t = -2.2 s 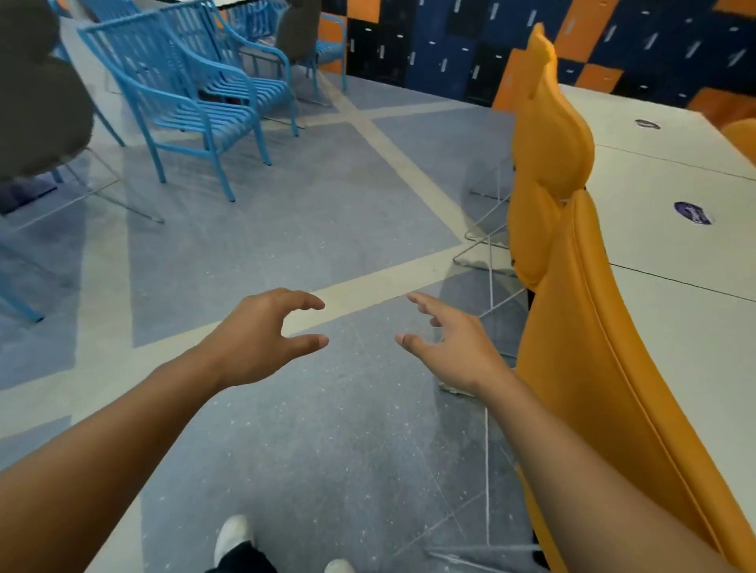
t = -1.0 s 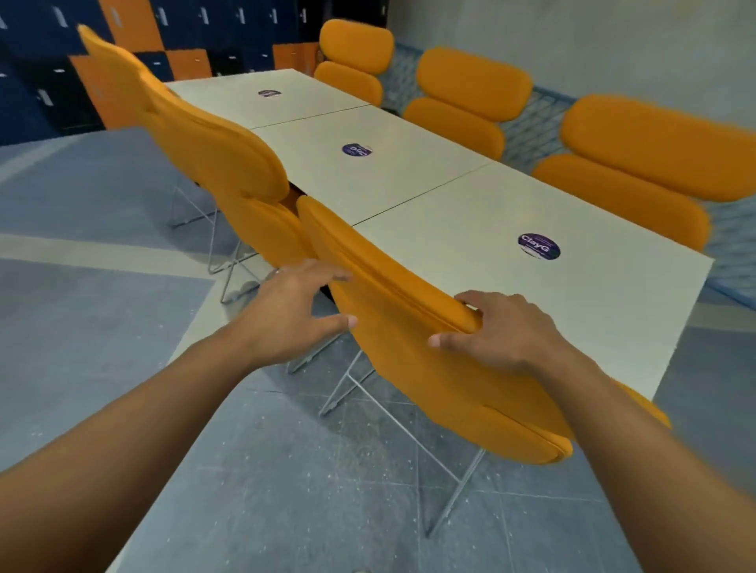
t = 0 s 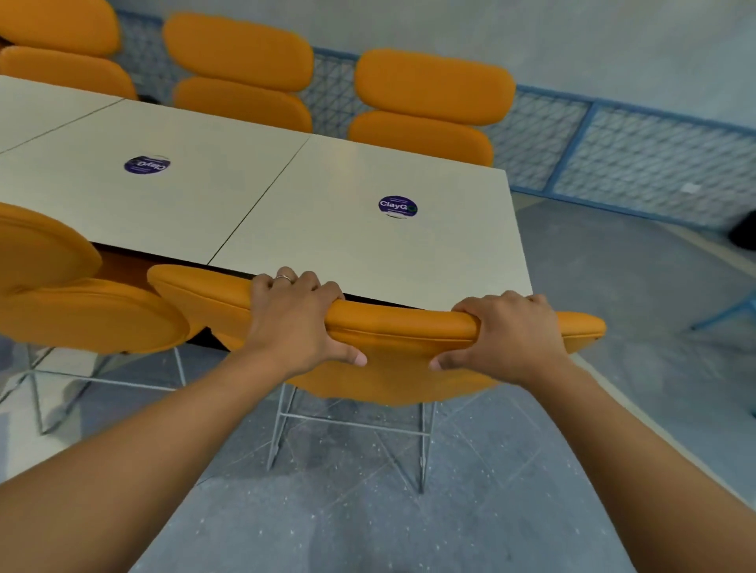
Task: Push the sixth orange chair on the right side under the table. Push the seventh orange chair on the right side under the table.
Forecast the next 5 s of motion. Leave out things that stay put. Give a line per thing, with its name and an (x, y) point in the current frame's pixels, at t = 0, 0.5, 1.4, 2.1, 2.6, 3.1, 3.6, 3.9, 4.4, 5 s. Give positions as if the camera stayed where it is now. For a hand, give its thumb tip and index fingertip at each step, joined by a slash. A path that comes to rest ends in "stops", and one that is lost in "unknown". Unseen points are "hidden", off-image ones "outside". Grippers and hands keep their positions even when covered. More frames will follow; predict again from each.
orange padded chair with metal legs: (378, 360) (369, 357) (363, 358) (363, 359) (365, 361) (363, 359) (363, 355) (359, 347) stops
left hand: (372, 355)/(339, 299) (368, 357)/(334, 302) (345, 350)/(312, 299) (339, 349)/(303, 300) (344, 357)/(305, 308) (340, 356)/(308, 301) (330, 366)/(314, 292) (278, 369)/(270, 315) outside outside
right hand: (427, 358)/(451, 315) (462, 364)/(501, 333) (440, 365)/(484, 339) (431, 364)/(475, 337) (435, 370)/(477, 338) (434, 367)/(475, 332) (446, 363)/(473, 325) (410, 353)/(417, 318) (115, 404)/(136, 362) outside

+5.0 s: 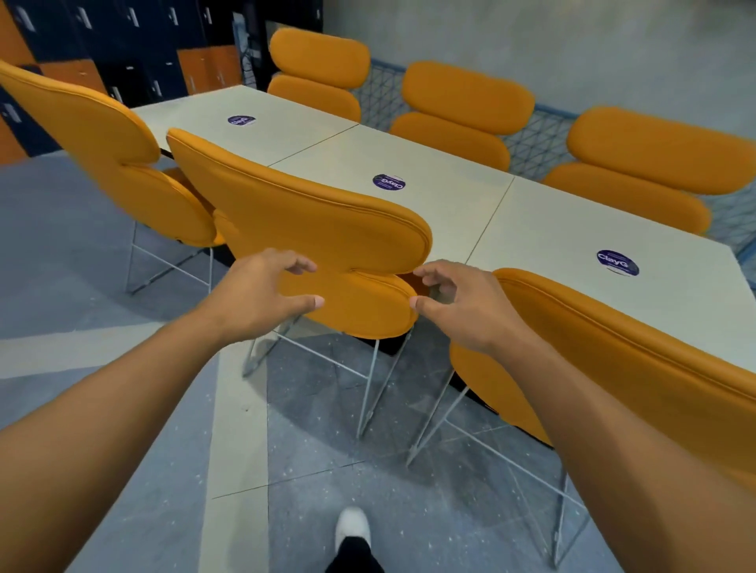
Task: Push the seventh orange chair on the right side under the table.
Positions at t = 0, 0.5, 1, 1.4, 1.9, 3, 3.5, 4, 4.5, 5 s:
orange padded chair with metal legs: (313, 254) (313, 254) (314, 265) (320, 266) (318, 265) (303, 268) (318, 263) (319, 266) (324, 267) (325, 262)
left hand: (324, 300)/(317, 266) (292, 202)/(288, 176) (281, 204)/(284, 167) (280, 199)/(287, 178) (249, 190)/(254, 164) (228, 189)/(230, 166) (251, 185)/(249, 165) (248, 189)/(246, 166) (253, 194)/(253, 160) (211, 175)/(218, 145)
right hand: (410, 296)/(413, 268) (352, 198)/(356, 180) (325, 206)/(341, 198) (315, 211)/(351, 206) (323, 220)/(361, 201) (292, 217)/(345, 220) (320, 215)/(368, 213) (318, 221)/(367, 215) (323, 221)/(369, 211) (306, 197)/(337, 187)

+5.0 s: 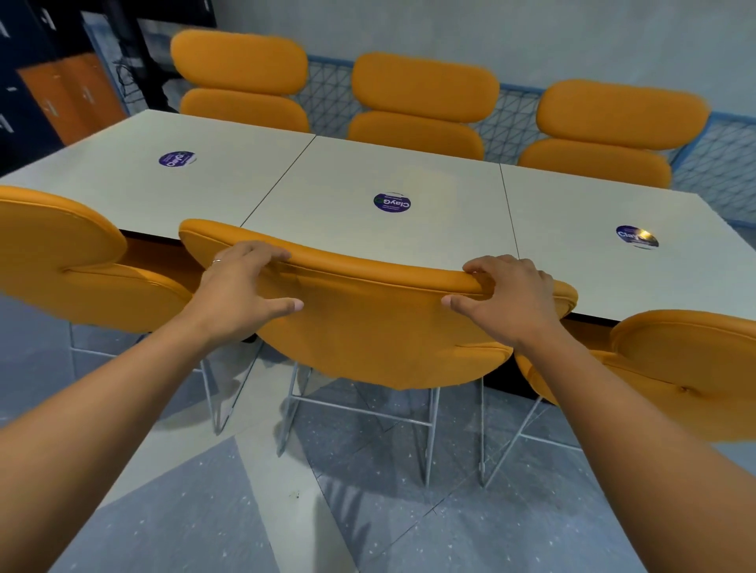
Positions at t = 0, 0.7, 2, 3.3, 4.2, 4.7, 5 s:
orange padded chair with metal legs: (71, 266) (71, 266) (71, 266) (30, 261) (19, 264) (28, 270) (8, 268)
left hand: (302, 298)/(288, 249) (12, 349)/(14, 306) outside outside outside outside outside
right hand: (443, 293)/(463, 266) (167, 330)/(184, 305) outside/(24, 170) outside/(10, 200) outside outside/(6, 210) outside

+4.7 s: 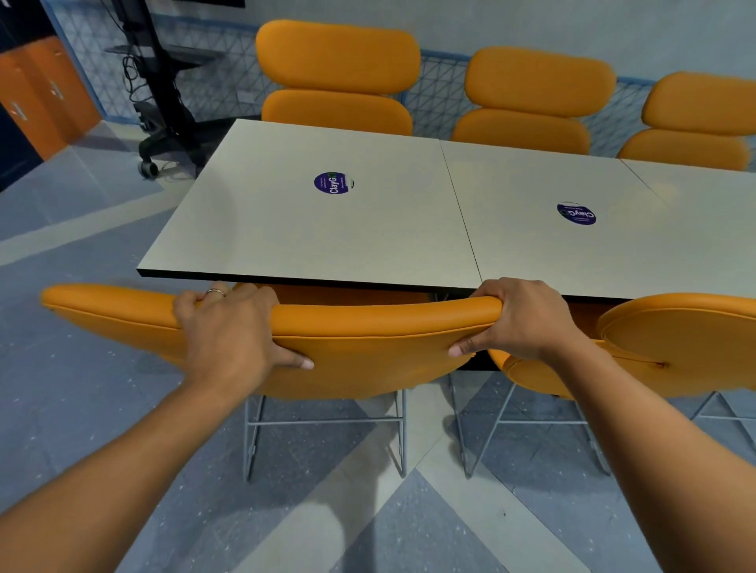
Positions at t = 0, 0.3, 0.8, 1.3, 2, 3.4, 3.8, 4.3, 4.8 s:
orange padded chair with metal legs: (325, 352) (302, 354) (294, 361) (282, 367) (264, 362) (279, 365) (277, 368) (271, 374) (272, 376)
left hand: (318, 366)/(274, 324) (279, 366)/(238, 320) (271, 370)/(221, 326) (266, 378)/(218, 333) (245, 372)/(195, 332) (262, 364)/(211, 316) (254, 366)/(205, 316) (240, 352)/(224, 302) (265, 282)/(253, 247)
right hand: (446, 347)/(468, 308) (414, 358)/(444, 318) (411, 363)/(439, 317) (410, 366)/(436, 320) (391, 367)/(420, 323) (401, 355)/(431, 315) (395, 357)/(428, 308) (399, 357)/(431, 306) (426, 301)/(446, 270)

